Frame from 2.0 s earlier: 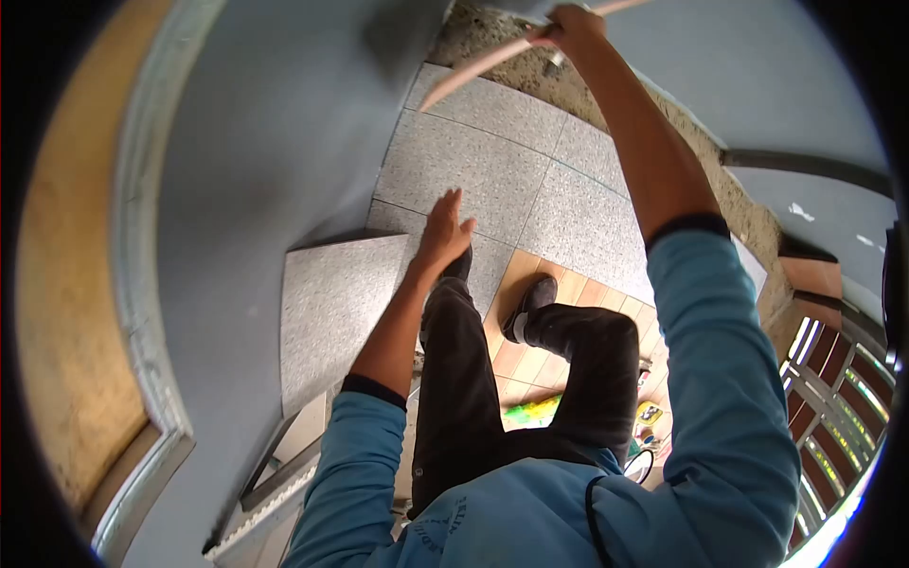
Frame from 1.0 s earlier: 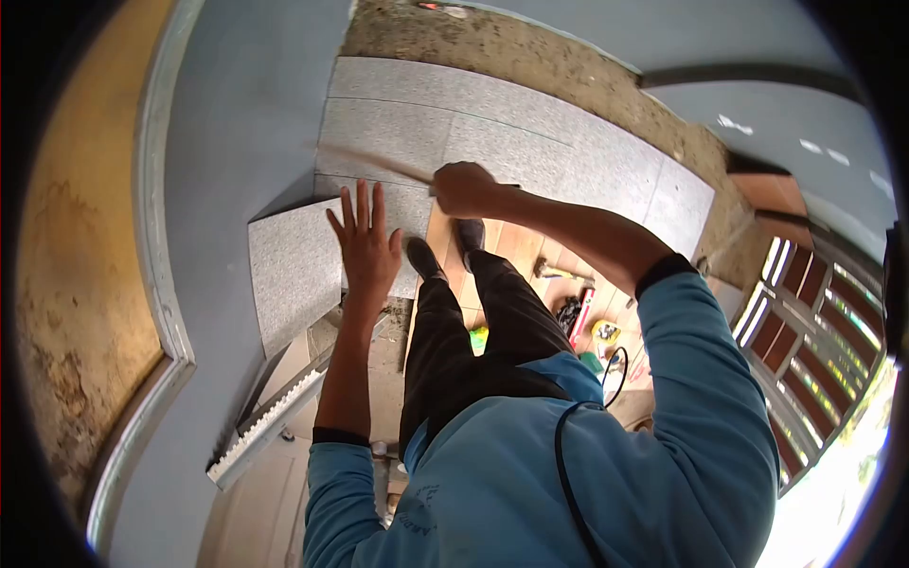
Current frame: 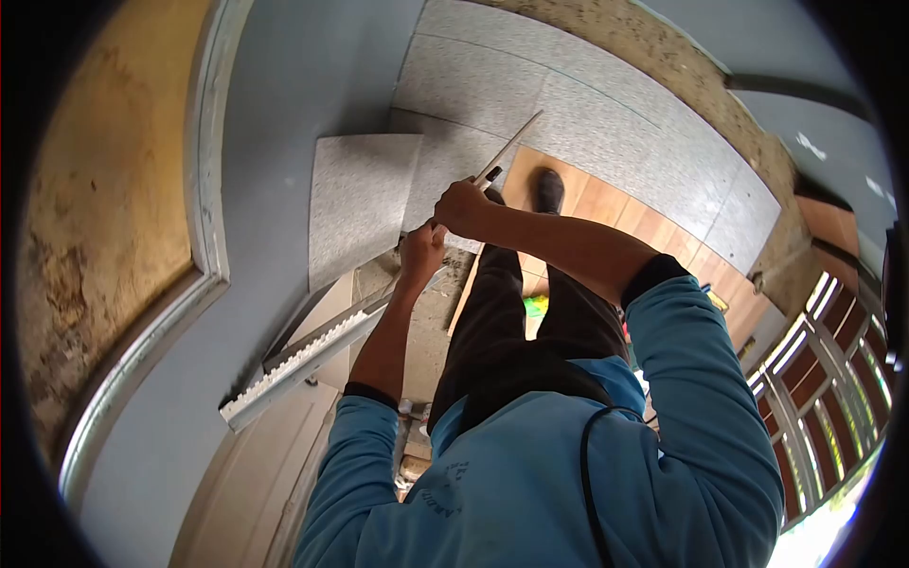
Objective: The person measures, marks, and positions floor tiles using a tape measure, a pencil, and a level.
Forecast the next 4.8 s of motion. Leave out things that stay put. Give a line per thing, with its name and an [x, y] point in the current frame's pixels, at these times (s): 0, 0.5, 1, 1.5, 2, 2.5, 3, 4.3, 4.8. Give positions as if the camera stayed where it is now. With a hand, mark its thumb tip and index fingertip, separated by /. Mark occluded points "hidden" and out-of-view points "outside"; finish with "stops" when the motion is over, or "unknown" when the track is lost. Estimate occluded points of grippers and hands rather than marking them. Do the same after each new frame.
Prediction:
grey speckled floor tile: [466, 192] [418, 181] [407, 181] [390, 178] [390, 176] [396, 173] [391, 174] [433, 171] [433, 171]
white marker pen with black cap: [489, 179] [423, 180] [403, 186] [447, 192] [551, 243] [574, 263] [585, 268] [602, 277] [626, 240]
left hand: [442, 229]/[436, 228] [400, 232]/[398, 228] [387, 232]/[384, 231] [360, 219]/[348, 219] [345, 212]/[331, 216] [344, 209]/[328, 217] [328, 213]/[308, 222] [563, 288]/[560, 265] [575, 288]/[572, 267]
right hand: [450, 222]/[454, 219] [404, 221]/[404, 219] [385, 226]/[386, 226] [400, 213]/[407, 209] [555, 245]/[559, 247] [576, 266]/[578, 267] [585, 272]/[586, 270] [602, 276]/[600, 277] [624, 242]/[624, 242]

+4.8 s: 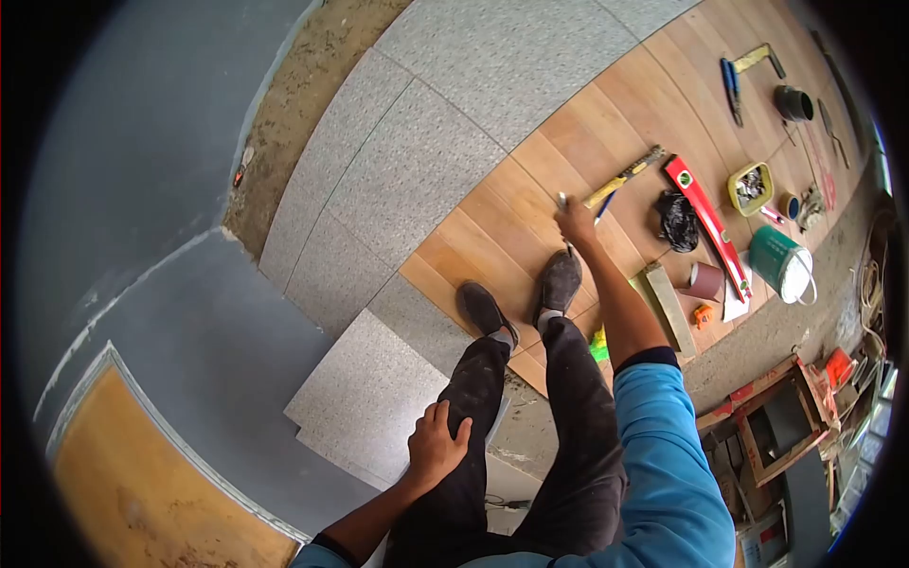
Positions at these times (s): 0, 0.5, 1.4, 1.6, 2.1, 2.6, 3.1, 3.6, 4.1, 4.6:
white marker pen with black cap: [562, 202] [426, 163] [440, 172] stops
left hand: [468, 423]/[446, 404] [445, 408]/[422, 389] [443, 440]/[426, 421] [418, 451]/[409, 439] [390, 473]/[388, 460] [336, 456]/[341, 446] [369, 449]/[371, 424] [376, 430]/[375, 421] [442, 135]/[422, 145] unknown
right hand: [559, 211]/[565, 205] [432, 172]/[435, 166] [693, 401]/[695, 403] [682, 441]/[684, 439] [682, 454]/[677, 453] [669, 490]/[665, 484] [727, 491]/[719, 485] [724, 481]/[716, 479] [849, 382]/[838, 384] [878, 348]/[869, 346]

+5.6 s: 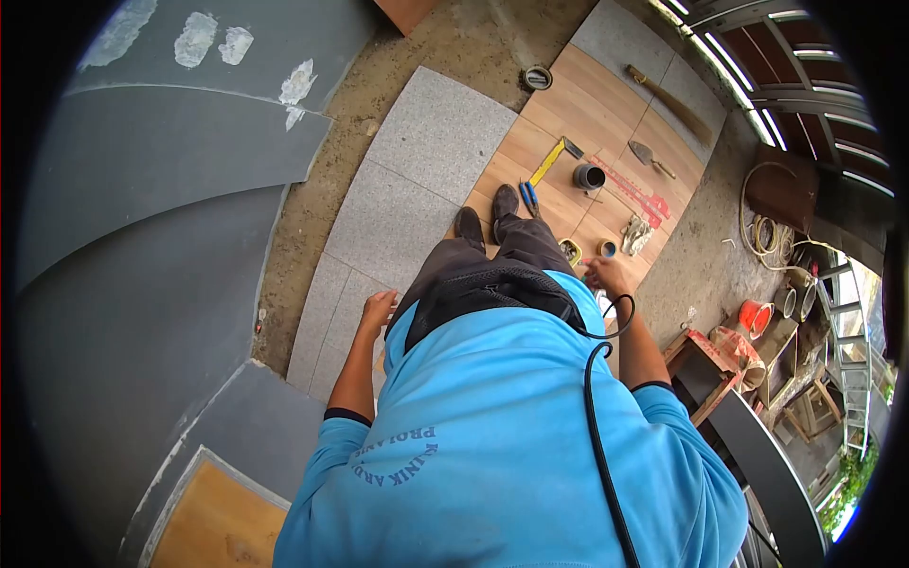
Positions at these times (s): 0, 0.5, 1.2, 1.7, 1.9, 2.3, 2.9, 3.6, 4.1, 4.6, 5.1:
grey speckled floor tile with chipped corner: [406, 11] [406, 11] [406, 11] [406, 11] [406, 11] [406, 11] outside outside outside [461, 3] [448, 75]
left hand: [394, 290]/[395, 294] [388, 253]/[389, 257] [418, 201]/[420, 209] [418, 226]/[422, 231] [415, 224]/[419, 229] [395, 160]/[400, 166] [418, 14]/[424, 19] outside outside outside [436, 30]/[427, 30]
right hand: [590, 261]/[585, 267] [603, 252]/[600, 256] [604, 89]/[604, 96] [585, 79]/[587, 85] [579, 70]/[582, 76] outside outside outside outside outside [441, 3]/[456, 15]

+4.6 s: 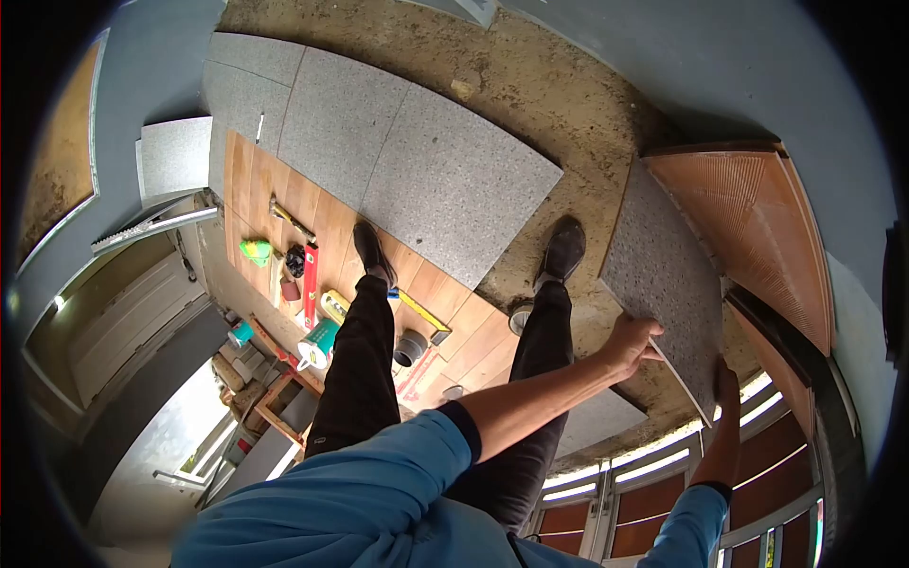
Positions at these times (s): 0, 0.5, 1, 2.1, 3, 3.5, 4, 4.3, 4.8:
grey speckled floor tile with chipped corner: [668, 284] [475, 258] [335, 170] [348, 133] [356, 131] [361, 126] [363, 123] [354, 124] [353, 121]
left hand: [661, 324]/[658, 313] [389, 403]/[393, 388] [256, 212]/[268, 203] [292, 165]/[297, 163] [314, 166]/[315, 172] [324, 177]/[322, 177] stops
right hand: [722, 353]/[712, 369] [637, 298]/[607, 305] [417, 154]/[435, 169] [390, 133]/[404, 143] [377, 141]/[393, 162] [392, 126]/[404, 143] [424, 78]/[434, 73] [411, 79]/[423, 73] [411, 76]/[421, 73]

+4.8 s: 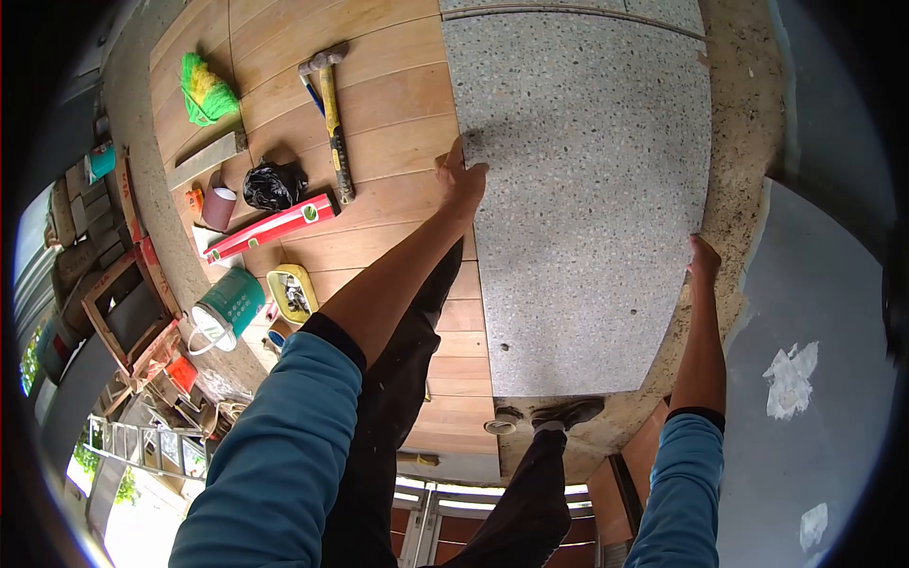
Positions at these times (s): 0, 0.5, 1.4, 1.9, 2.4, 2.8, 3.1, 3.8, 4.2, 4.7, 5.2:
grey speckled floor tile with chipped corner: [582, 131] [577, 129] [580, 123] [580, 128] [582, 160] [582, 146] [581, 136] [579, 147] [576, 198] [583, 162] [559, 163]
left hand: [484, 168]/[467, 140] [481, 160]/[462, 133] [472, 159]/[464, 130] [469, 154]/[469, 131] [462, 152]/[469, 132] [460, 151]/[467, 139] [463, 154]/[465, 148] stops

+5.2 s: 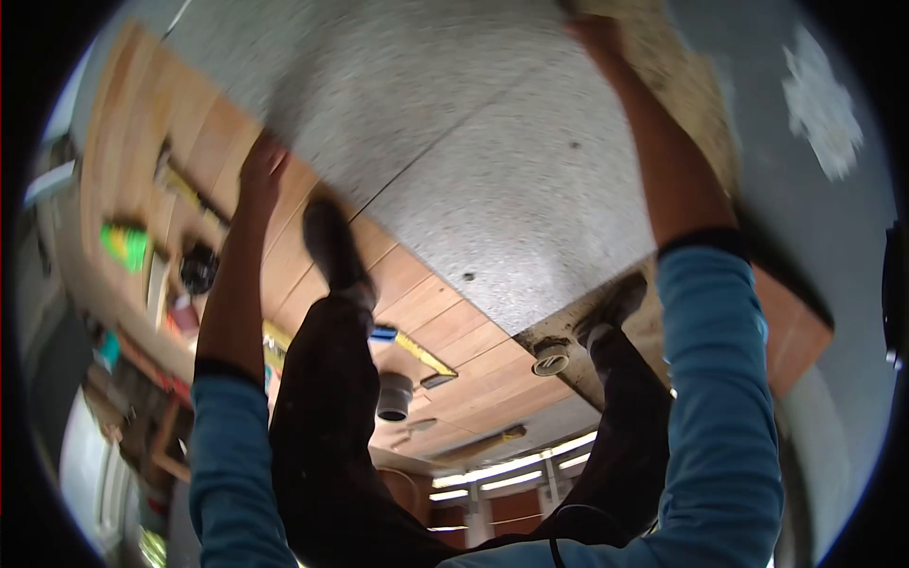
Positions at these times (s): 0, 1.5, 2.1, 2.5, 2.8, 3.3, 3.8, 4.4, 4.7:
grey speckled floor tile with chipped corner: [362, 71] [344, 17] [344, 14] [368, 35] [370, 38] [357, 29] stops
left hand: [269, 142]/[271, 130] [268, 140]/[271, 134] [269, 141]/[273, 134] [263, 143]/[267, 131] [269, 144]/[271, 138] [269, 165]/[265, 156] [285, 352]/[293, 345] [314, 484]/[330, 459] [298, 503]/[305, 476]
right hand: [571, 30]/[577, 30] outside outside outside outside outside [586, 307]/[592, 301] [684, 418]/[680, 403] [701, 404]/[699, 387]

